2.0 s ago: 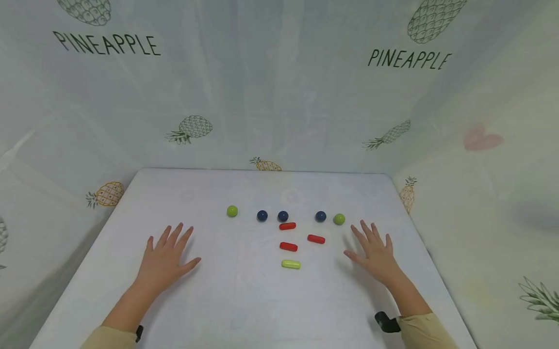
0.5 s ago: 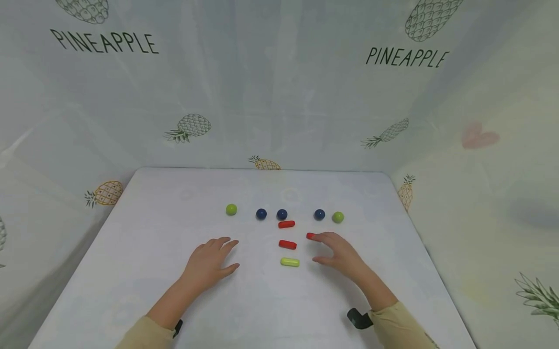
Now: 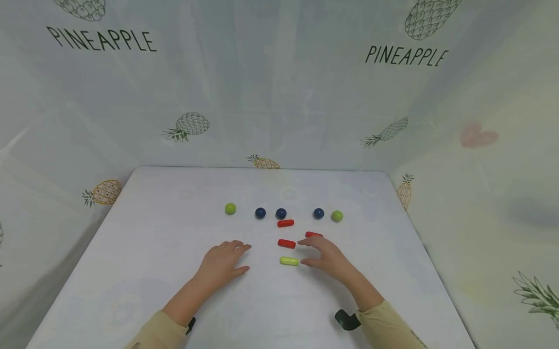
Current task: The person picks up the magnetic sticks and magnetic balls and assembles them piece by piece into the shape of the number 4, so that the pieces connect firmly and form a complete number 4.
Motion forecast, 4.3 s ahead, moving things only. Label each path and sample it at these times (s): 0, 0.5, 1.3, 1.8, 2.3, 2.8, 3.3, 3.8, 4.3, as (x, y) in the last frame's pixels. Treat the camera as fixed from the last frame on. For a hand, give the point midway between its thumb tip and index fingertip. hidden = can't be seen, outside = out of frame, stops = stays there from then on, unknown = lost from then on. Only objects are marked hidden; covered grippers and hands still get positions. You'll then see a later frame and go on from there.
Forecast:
yellow-green magnetic stick: (289, 261) (289, 261) (289, 261) (287, 260) (279, 255) (266, 249) (253, 240) (245, 233) (239, 226)
left hand: (247, 263) (258, 267) (264, 272) (263, 270) (253, 259) (241, 244) (230, 229) (225, 220) (225, 212)
right hand: (301, 257) (293, 264) (286, 267) (285, 265) (277, 258) (263, 251) (250, 243) (241, 235) (236, 227)

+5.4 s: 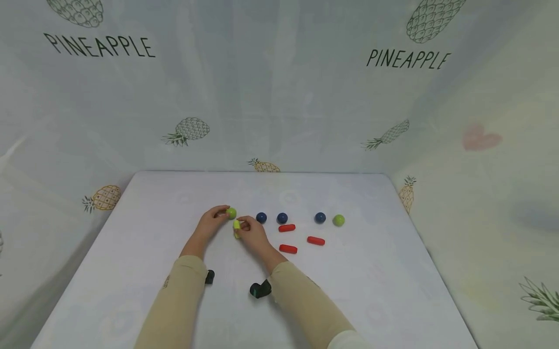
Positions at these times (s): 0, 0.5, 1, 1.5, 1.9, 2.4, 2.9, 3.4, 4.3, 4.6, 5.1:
right hand: (235, 228) (236, 230) (235, 230) (235, 230) (234, 230) (235, 231) (244, 225) (263, 220) (300, 220) (311, 221) (326, 223)

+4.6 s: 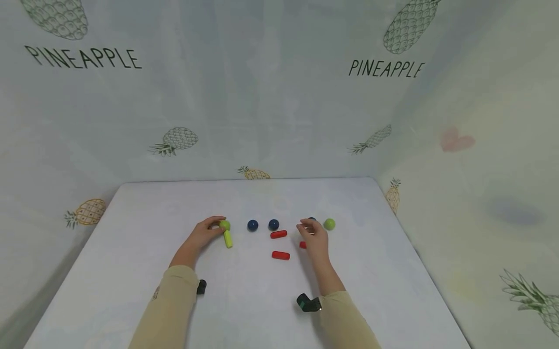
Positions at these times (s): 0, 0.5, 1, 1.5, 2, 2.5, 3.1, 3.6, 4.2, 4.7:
green magnetic ball: (329, 224) (329, 224) (329, 224) (328, 223) (328, 223) (328, 223) (328, 223) (326, 222) (311, 221) (298, 224)
right hand: (301, 225) (316, 227) (329, 225) (332, 226) (333, 226) (333, 225) (333, 225) (330, 223) (313, 223) (301, 226)

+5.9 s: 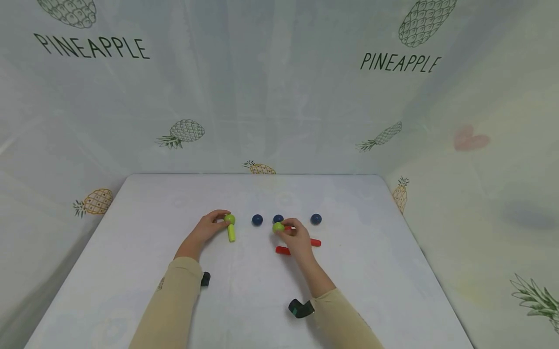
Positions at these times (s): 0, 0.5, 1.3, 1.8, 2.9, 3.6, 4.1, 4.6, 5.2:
green magnetic ball: (279, 228) (267, 234) (252, 241) (247, 243) (236, 242) (235, 244) (233, 244) stops
right hand: (279, 229) (267, 235) (250, 242) (244, 246) (234, 247) (232, 249) (230, 249) stops

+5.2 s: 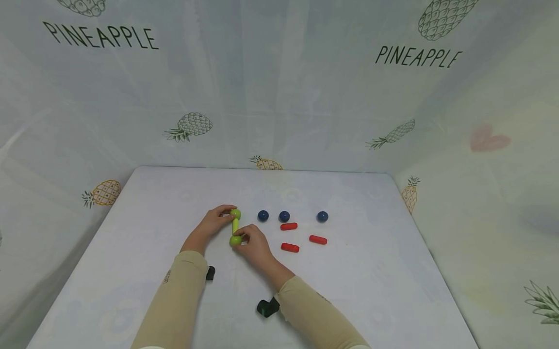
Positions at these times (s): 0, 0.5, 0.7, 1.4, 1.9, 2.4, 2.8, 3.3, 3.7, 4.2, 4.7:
left hand: (234, 213) (234, 213) (235, 213) (226, 212) (222, 219) (223, 230) (228, 238) (232, 242) stops
right hand: (232, 245) (231, 245) (231, 245) (244, 244) (256, 240) (269, 241) (277, 241) (284, 245) (287, 249) stops

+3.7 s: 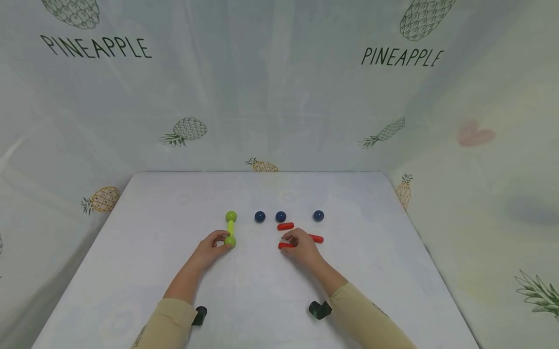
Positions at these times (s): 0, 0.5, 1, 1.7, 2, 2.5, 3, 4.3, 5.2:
red magnetic stick: (286, 245) (286, 246) (286, 245) (273, 240) (268, 240) (260, 241) (254, 243) (248, 245) (246, 245)
right hand: (283, 248) (284, 250) (283, 249) (269, 244) (265, 243) (256, 245) (249, 247) (243, 250) (241, 251)

